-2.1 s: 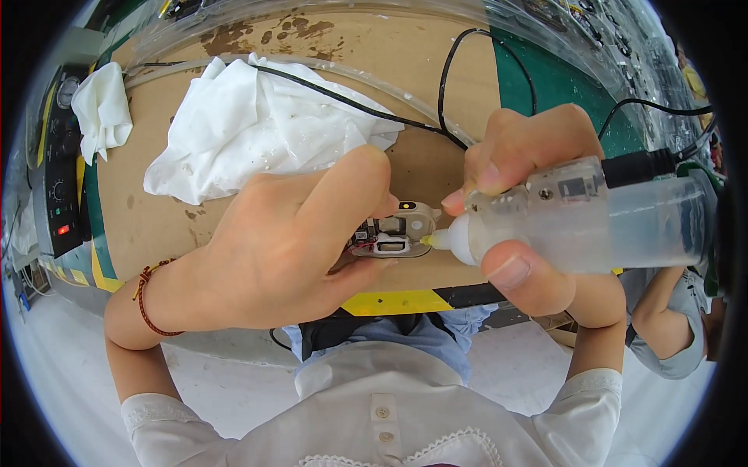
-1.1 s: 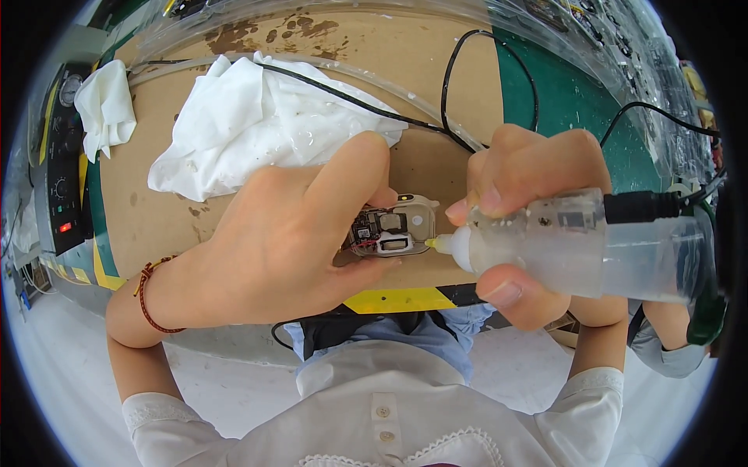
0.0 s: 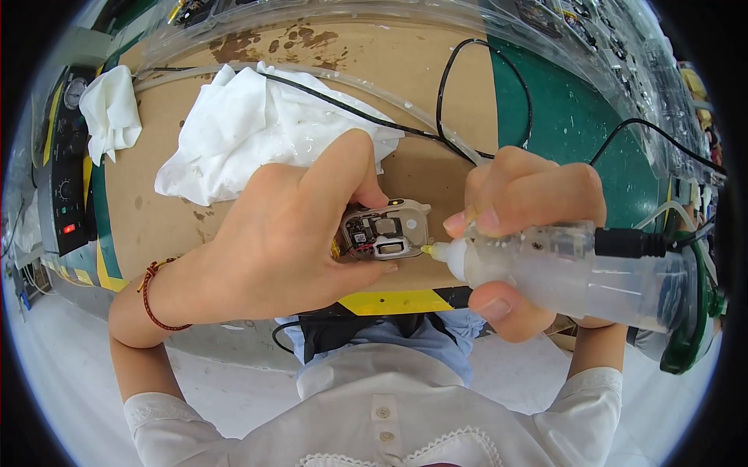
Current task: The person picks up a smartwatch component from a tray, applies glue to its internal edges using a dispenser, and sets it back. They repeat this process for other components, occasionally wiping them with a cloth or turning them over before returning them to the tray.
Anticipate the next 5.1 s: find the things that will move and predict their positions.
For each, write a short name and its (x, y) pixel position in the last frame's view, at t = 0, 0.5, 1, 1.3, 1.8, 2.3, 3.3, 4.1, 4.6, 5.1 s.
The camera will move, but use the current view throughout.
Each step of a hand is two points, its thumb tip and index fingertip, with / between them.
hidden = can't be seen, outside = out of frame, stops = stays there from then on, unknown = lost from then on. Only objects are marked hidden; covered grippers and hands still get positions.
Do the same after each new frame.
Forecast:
clear glue dispenser syringe: (570, 271) (572, 264) (581, 219) (590, 189) (595, 194) (547, 286) (545, 286) (544, 283) (551, 280) (554, 272)
left hand: (387, 267)/(359, 198) (389, 263)/(362, 201) (385, 261)/(363, 200) (380, 260)/(363, 202) (380, 261)/(370, 210) (381, 257)/(360, 202) (370, 257)/(359, 203) (373, 254)/(362, 204) (376, 260)/(362, 203) (380, 258)/(362, 204)
right hand: (446, 324)/(499, 219) (453, 317)/(501, 216) (512, 270)/(523, 154) (569, 192)/(553, 94) (582, 190)/(565, 87) (429, 339)/(482, 239) (425, 352)/(478, 243) (423, 352)/(474, 241) (425, 348)/(481, 236) (425, 341)/(476, 229)

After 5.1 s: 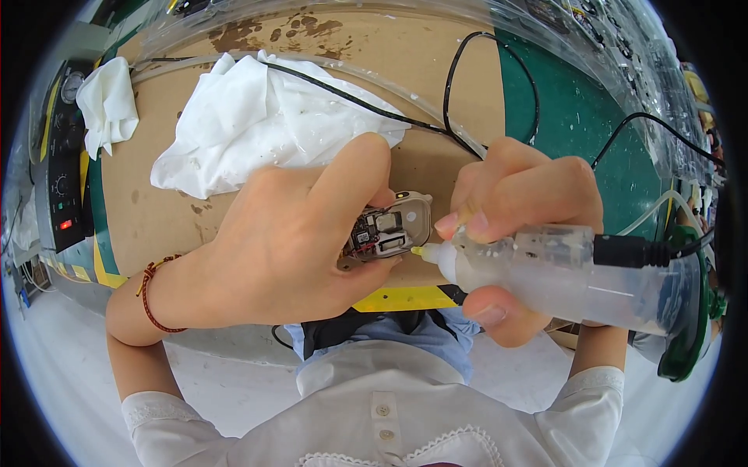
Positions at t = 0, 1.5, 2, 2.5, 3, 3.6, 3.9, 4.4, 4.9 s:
clear glue dispenser syringe: (561, 276) (556, 281) (602, 232) (534, 162) (529, 161) (534, 163) (534, 161) (567, 159) (555, 179)
beige smartwatch case: (388, 228) (389, 232) (384, 231) outside outside outside outside outside hidden
black smartwatch case with battery: hidden hidden outside outside outside outside hidden (391, 263) (402, 229)
left hand: (383, 257)/(367, 201) (376, 258)/(366, 205) (375, 255)/(363, 197) (266, 35)/outside outside outside unknown
right hand: (430, 342)/(484, 230) (430, 357)/(478, 234) (504, 282)/(532, 174) (446, 159)/(482, 113) (429, 168)/(453, 121) (435, 166)/(462, 116) (433, 160)/(461, 108) (473, 150)/(511, 65) (462, 166)/(520, 79)

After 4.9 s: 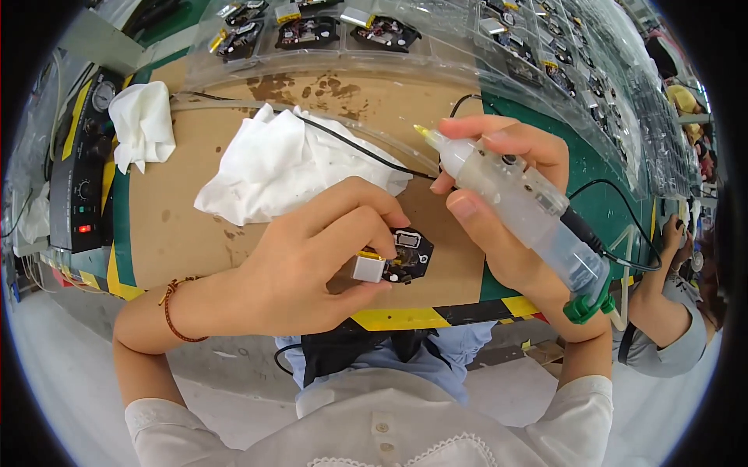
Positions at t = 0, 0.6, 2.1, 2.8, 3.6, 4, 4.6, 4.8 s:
clear glue dispenser syringe: (520, 208) (534, 220) (522, 248) (526, 225) (529, 213) (531, 211) (525, 205) (525, 204)
black smartwatch case with battery: (403, 256) (393, 261) (398, 268) (406, 277) (409, 286) stops
left hand: (379, 283)/(381, 251) (371, 283)/(353, 270) (362, 277)/(341, 280) (375, 275)/(350, 288) (377, 283)/(354, 295) stops
right hand: (450, 203)/(492, 136) (472, 229)/(528, 137) (460, 314)/(494, 203) (486, 282)/(491, 188) (499, 247)/(486, 172) (501, 243)/(487, 171) (497, 242)/(479, 172) (497, 239)/(477, 168)

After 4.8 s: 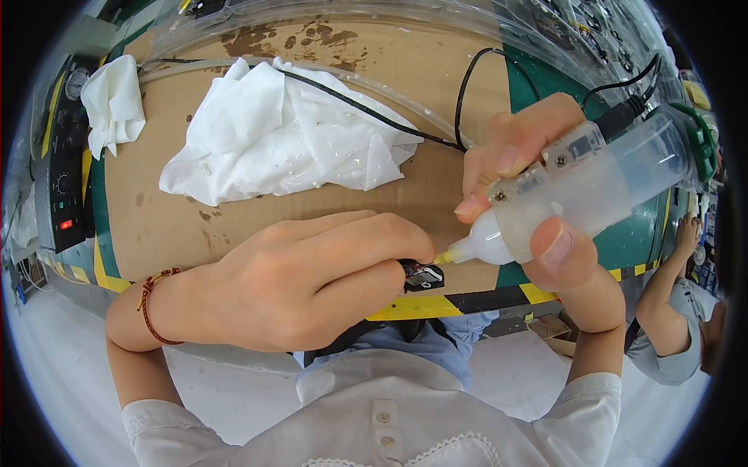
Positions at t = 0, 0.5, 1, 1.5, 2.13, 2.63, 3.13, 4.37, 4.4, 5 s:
clear glue dispenser syringe: (575, 191) (574, 199) (585, 220) (584, 240) (585, 222) (585, 218) (583, 214) (593, 158) (598, 148) (605, 146)
black smartwatch case with battery: (418, 276) (418, 273) (416, 269) (414, 269) (416, 276) (416, 277) (414, 277) (417, 271) (418, 273) (298, 143)
left hand: (383, 271)/(351, 288) (379, 269)/(355, 285) (377, 266)/(357, 282) (380, 270)/(356, 284) (381, 272)/(357, 287) (379, 272)/(360, 287) (377, 272)/(360, 284) (372, 268)/(359, 278) (373, 273)/(360, 280) (155, 210)/(375, 85)
right hand: (547, 239)/(509, 136) (535, 244)/(519, 142) (520, 292)/(532, 162) (490, 311)/(531, 186) (494, 303)/(529, 183) (498, 309)/(530, 180) (498, 309)/(527, 179) (616, 174)/(550, 106) (625, 160)/(555, 97) (573, 130)/(546, 79)

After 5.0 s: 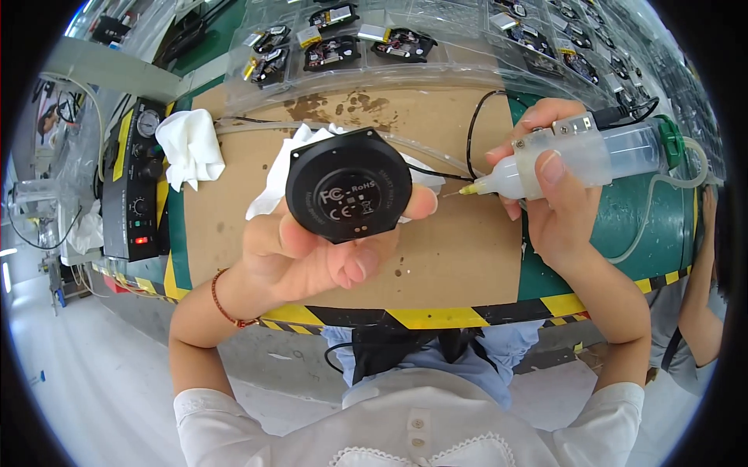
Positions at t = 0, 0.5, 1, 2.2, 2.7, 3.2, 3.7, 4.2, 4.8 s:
clear glue dispenser syringe: (579, 158) (570, 151) (566, 149) stops
black smartwatch case with battery: (349, 187) (352, 181) (425, 269) (427, 261) (427, 264) (431, 263) (431, 267) (431, 270) (426, 265)
left hand: (263, 221)/(396, 145) (277, 209)/(393, 166) (402, 318)/(438, 217) (409, 291)/(418, 235) (410, 294)/(419, 237) (414, 302)/(423, 233) (420, 305)/(424, 235) (419, 306)/(417, 241) (408, 303)/(418, 236)
right hand: (542, 153)/(527, 114) (527, 145)/(522, 110) (530, 136)/(512, 110) (525, 137)/(509, 109) (521, 139)/(507, 110) stops

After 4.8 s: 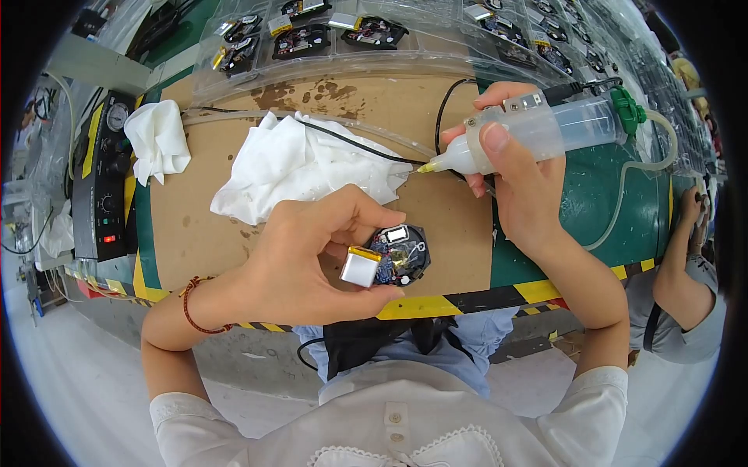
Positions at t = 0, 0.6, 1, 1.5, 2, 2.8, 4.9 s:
clear glue dispenser syringe: (538, 131) (529, 181) (517, 253) (514, 259) (512, 255) (515, 253) (516, 250)
black smartwatch case with battery: (396, 255) (380, 243) stops
left hand: (379, 294)/(387, 225) (375, 273)/(369, 223) stops
right hand: (490, 124)/(478, 98) (445, 190)/(463, 124) (438, 300)/(463, 202) (423, 295)/(452, 205) (426, 298)/(452, 205) (425, 296)/(454, 203) (424, 292)/(456, 201)

